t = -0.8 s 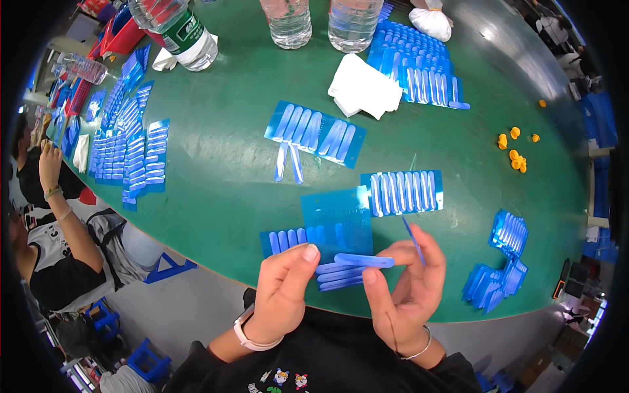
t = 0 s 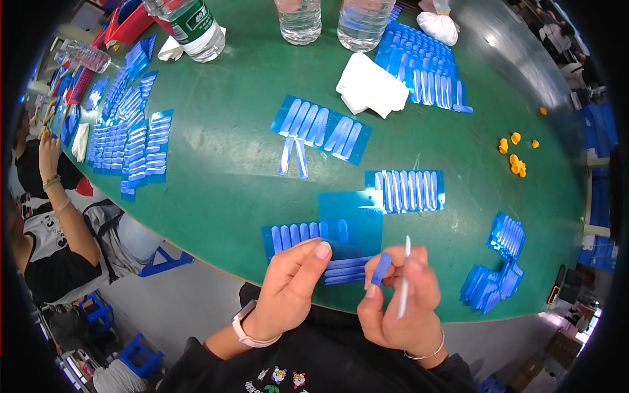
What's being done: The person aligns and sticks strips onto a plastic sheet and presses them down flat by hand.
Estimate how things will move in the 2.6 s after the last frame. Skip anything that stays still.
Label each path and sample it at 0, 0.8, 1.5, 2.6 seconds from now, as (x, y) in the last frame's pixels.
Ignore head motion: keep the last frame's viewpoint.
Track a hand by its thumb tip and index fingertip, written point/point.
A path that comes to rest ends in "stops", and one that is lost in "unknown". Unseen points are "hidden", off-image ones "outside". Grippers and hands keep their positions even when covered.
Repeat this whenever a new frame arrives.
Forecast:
translucent blue plastic sheet: (351, 236) (356, 240) (350, 239) (359, 246)
blue adhesive strip: (380, 269) (368, 262) (354, 262) (359, 266)
blue adhesive strip: (405, 276) (434, 230) (415, 237) (414, 219)
left hand: (321, 244)/(320, 274) (325, 250)/(330, 236) (324, 272)/(329, 235) (332, 276)/(316, 245)
right hand: (371, 288)/(404, 253) (373, 267)/(424, 208) (359, 265)/(413, 215) (383, 260)/(410, 213)

